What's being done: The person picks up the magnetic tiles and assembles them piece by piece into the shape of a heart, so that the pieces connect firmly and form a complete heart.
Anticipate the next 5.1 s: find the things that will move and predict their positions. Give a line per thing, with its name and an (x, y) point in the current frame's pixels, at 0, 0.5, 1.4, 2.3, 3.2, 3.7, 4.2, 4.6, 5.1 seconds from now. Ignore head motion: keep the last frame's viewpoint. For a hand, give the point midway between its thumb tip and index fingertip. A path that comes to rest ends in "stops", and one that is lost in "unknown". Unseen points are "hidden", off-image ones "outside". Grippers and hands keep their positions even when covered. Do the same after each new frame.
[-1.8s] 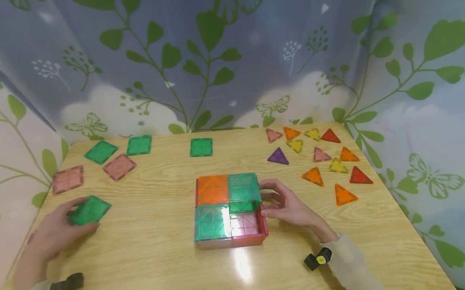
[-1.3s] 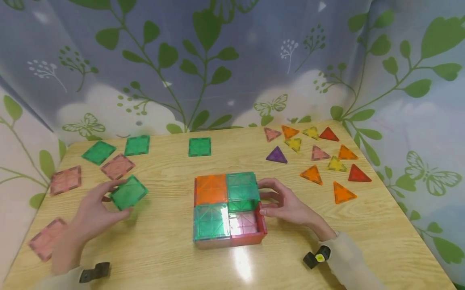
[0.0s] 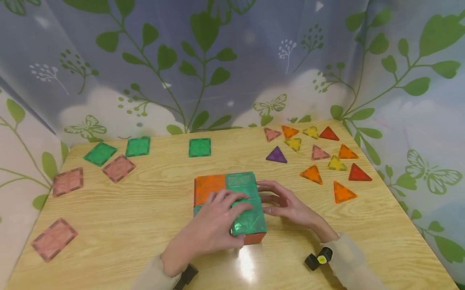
green square tile: (248, 217) (247, 218) (245, 217) (238, 197) (242, 191) (232, 180) (229, 173) stops
box of magnetic square tiles: (229, 208) (229, 208) (227, 208) (221, 190) (225, 185) (217, 176) (213, 168) stops
left hand: (248, 218) (247, 220) (205, 208) (200, 194) (203, 189) (197, 180) (191, 173) (189, 177) (227, 202)
right hand: (260, 193) (259, 191) (253, 187) (247, 171) (259, 171) (244, 164) (245, 161) (272, 159) (277, 170)

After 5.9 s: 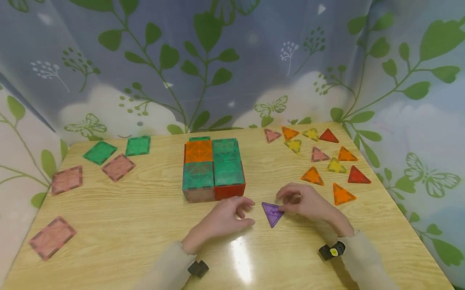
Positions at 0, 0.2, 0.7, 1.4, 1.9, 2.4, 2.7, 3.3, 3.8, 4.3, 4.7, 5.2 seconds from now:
purple triangle tile: (272, 213) (273, 212) (273, 212) (257, 221) (240, 223) (237, 221) (238, 222) (236, 222) (235, 224) (226, 222) (222, 221) (222, 221)
orange triangle tile: (312, 176) (312, 176) (311, 174) (310, 176) (301, 185) (264, 214) (251, 218) (246, 218) (247, 219) (239, 215) stops
left hand: (254, 210) (259, 210) (266, 210) (252, 213) (234, 218) (232, 216) (234, 216) (231, 217) (232, 215) (224, 215) (220, 215) (219, 215)
right hand: (278, 199) (293, 183) (307, 173) (305, 173) (300, 179) (261, 204) (248, 209) (250, 209) (262, 205) (318, 184) (338, 191) (333, 195)

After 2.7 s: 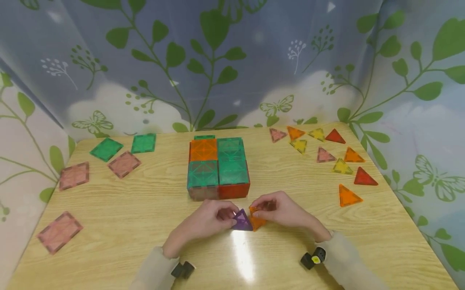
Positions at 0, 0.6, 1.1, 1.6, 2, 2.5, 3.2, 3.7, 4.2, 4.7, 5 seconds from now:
purple triangle tile: (242, 222) (241, 222) (239, 223) (230, 221) (226, 220) stops
orange triangle tile: (256, 218) (251, 218) (252, 218) (244, 215) (240, 215) stops
orange triangle tile: (348, 197) (348, 197) (348, 197) (348, 197) (349, 196) (347, 196) (316, 200) (284, 208) (258, 220) (250, 220) (251, 220)
left hand: (238, 215) (235, 216) (237, 215) (228, 214) (224, 214) (224, 214) (223, 213) (223, 213) (223, 214) (223, 214) (227, 211)
right hand: (252, 209) (254, 208) (266, 205) (323, 185) (343, 192) (338, 196) (316, 196) (287, 203) (264, 215) (258, 216) (257, 216)

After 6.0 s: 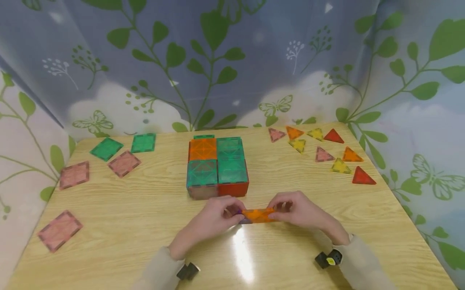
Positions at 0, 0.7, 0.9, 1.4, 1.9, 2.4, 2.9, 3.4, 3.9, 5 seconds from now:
green square tile: (232, 171) (229, 162) stops
box of magnetic square tiles: (217, 167) (215, 159) stops
purple triangle tile: (242, 217) (262, 186) (265, 171) (263, 163) stops
orange triangle tile: (254, 215) (277, 184) (278, 172) (275, 165) stops
orange triangle tile: (268, 216) (291, 185) (290, 175) (288, 169) stops
red triangle tile: (362, 176) (362, 176) (362, 176) (362, 176) (362, 176) (361, 176) (352, 181) (325, 192) (274, 199) (239, 204)
left hand: (243, 211) (236, 189) (232, 188) (230, 194) (242, 194) (255, 198) (262, 204) (264, 207) (243, 202) (236, 200)
right hand: (268, 211) (288, 182) (290, 173) (287, 166) (320, 166) (356, 175) (351, 183) (329, 193) (282, 199) (326, 162)

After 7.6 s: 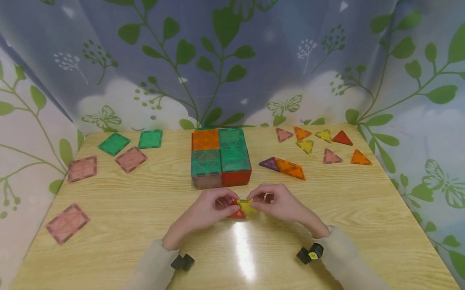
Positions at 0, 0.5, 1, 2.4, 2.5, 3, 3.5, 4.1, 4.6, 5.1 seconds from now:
red triangle tile: (236, 211) (229, 211) (221, 208) (218, 206) (219, 206) (224, 205) (225, 204) (221, 211) (225, 205) (257, 188)
yellow triangle tile: (246, 207) (242, 207) (233, 205) (231, 203) (232, 202) (235, 199) (236, 198) (235, 206) (240, 204) (274, 187)
pink triangle tile: (331, 157) (331, 157) (330, 157) (323, 177) (319, 179) (279, 193) (256, 202) (245, 208) (253, 205) (287, 191)
left hand: (238, 202) (232, 203) (224, 201) (221, 200) (222, 199) (225, 198) (226, 197) (232, 199) (239, 202) (231, 200)
right hand: (249, 200) (288, 167) (324, 153) (324, 173) (319, 175) (282, 188) (260, 198) (247, 204) (249, 204) (284, 188)

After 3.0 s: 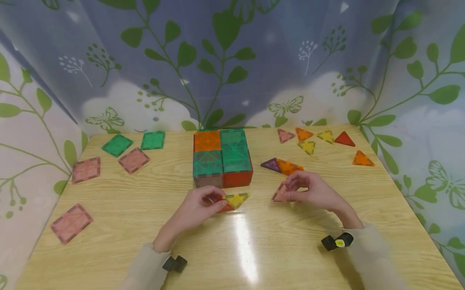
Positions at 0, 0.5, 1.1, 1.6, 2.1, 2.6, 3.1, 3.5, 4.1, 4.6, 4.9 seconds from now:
red triangle tile: (225, 205) (226, 205) (222, 211) (227, 206) (259, 189) (263, 180) stops
yellow triangle tile: (236, 200) (237, 199) (236, 206) (241, 205) (275, 187) (278, 181) stops
pink triangle tile: (280, 194) (257, 203) (246, 209) (254, 206) (289, 192) (291, 187) stops
orange triangle tile: (363, 160) (363, 160) (363, 160) (363, 160) (363, 160) (363, 160) (363, 160) (362, 159) (356, 166) (336, 182) (299, 196)
left hand: (226, 198) (227, 198) (233, 199) (240, 202) (232, 200) (230, 199) (227, 195) (221, 178) (229, 182) (242, 191) (253, 196)
right hand: (284, 189) (262, 199) (249, 204) (251, 205) (285, 188) (290, 186) (328, 170) (354, 156) (351, 167) (335, 184) (303, 195)

